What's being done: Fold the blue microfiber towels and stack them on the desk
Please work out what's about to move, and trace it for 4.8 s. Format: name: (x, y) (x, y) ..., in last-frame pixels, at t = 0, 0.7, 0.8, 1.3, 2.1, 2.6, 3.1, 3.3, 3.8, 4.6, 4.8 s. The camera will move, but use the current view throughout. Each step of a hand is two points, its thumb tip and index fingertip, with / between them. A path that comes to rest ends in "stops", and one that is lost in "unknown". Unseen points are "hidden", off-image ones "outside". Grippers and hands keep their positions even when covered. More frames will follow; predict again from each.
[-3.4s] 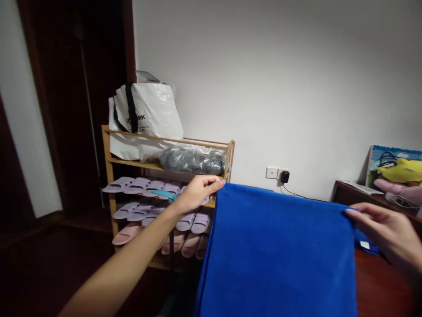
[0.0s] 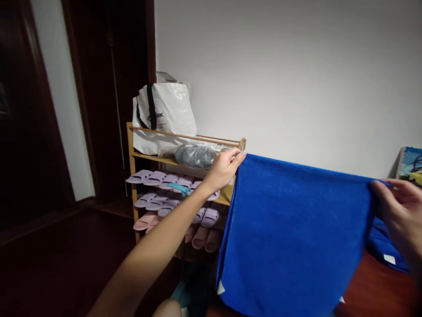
blue microfiber towel: (293, 236) (268, 240) (266, 244) (267, 250) (272, 250) (270, 248) (272, 250) (271, 247) (271, 251) (263, 207) (263, 205)
gray-blue towel: (267, 301) (267, 301) (267, 301) (267, 301) (267, 301) (267, 301) (267, 301) (267, 301) (269, 299) (263, 228) (263, 225)
left hand: (246, 154)/(240, 166) (248, 193)/(248, 191) (255, 203)/(255, 194) (260, 216)/(260, 208) (257, 265)/(264, 247) unknown
right hand: (364, 186)/(365, 181) (291, 204)/(292, 208) (282, 209)/(282, 208) (279, 228)/(278, 218) (317, 297)/(304, 277) (313, 299)/(308, 281) (320, 303)/(302, 286) (334, 306)/(314, 287) (313, 293)/(309, 262) (273, 223)/(274, 213) (273, 220)/(273, 210)

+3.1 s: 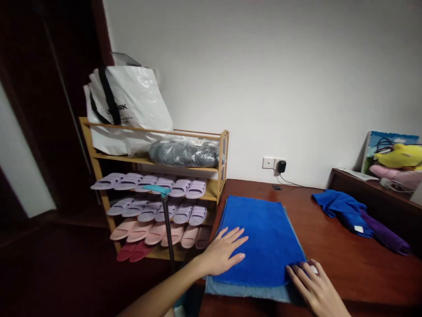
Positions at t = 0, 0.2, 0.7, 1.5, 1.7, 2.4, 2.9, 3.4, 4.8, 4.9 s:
blue microfiber towel: (257, 240) (256, 237) (256, 239) (249, 197) (249, 195) stops
gray-blue towel: (254, 291) (254, 291) (255, 288) (248, 219) (249, 216) (253, 214) stops
blue microfiber towel: (339, 204) (339, 204) (339, 204) (339, 204) (339, 204) (339, 204) (339, 204) (332, 200) (256, 267) (252, 262)
right hand: (300, 281)/(285, 268) (312, 280)/(295, 267) (295, 274)/(291, 246) (258, 213)/(258, 203) (258, 210)/(258, 200) (344, 222)/(351, 219) (327, 206)/(334, 198) (314, 213)/(316, 214) (292, 253)/(284, 237) (271, 262)/(264, 240)

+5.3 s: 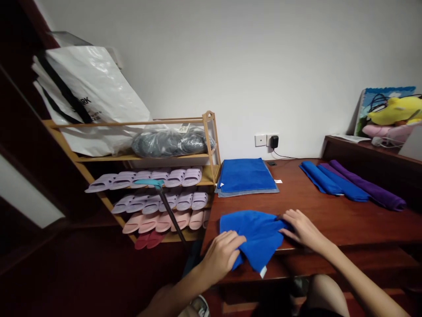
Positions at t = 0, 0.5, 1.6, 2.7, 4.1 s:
blue microfiber towel: (254, 235) (252, 219) (283, 223) (297, 224) (297, 215)
loosely rolled blue towel: (332, 180) (332, 180) (332, 180) (332, 180) (318, 168)
purple towel: (367, 185) (367, 185) (367, 185) (367, 185) (344, 169)
left hand: (237, 248)/(248, 245) (228, 190)/(228, 187) (239, 244)/(251, 225) (260, 241)/(261, 220) (255, 239)/(263, 216)
right hand: (281, 226)/(280, 219) (263, 204)/(260, 195) (331, 214)/(325, 206) unknown

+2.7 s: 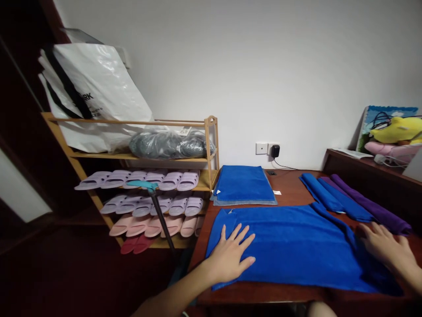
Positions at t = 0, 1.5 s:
blue microfiber towel: (297, 247) (295, 238)
loosely rolled blue towel: (334, 196) (318, 185)
purple towel: (371, 204) (345, 186)

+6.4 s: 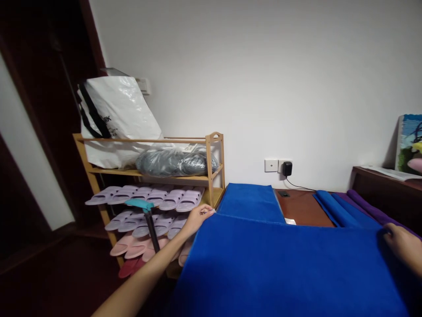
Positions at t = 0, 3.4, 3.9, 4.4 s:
blue microfiber towel: (290, 269) (314, 289) (317, 289) outside
left hand: (215, 211)/(213, 213) (297, 228)/(298, 221) (296, 221)/(294, 216) (284, 194)/(283, 194)

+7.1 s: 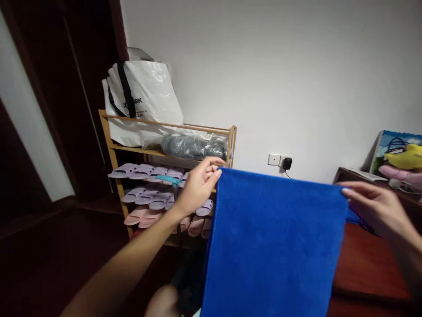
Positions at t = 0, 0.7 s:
blue microfiber towel: (276, 247) (258, 236)
left hand: (224, 174)/(226, 166) (230, 200)/(236, 195)

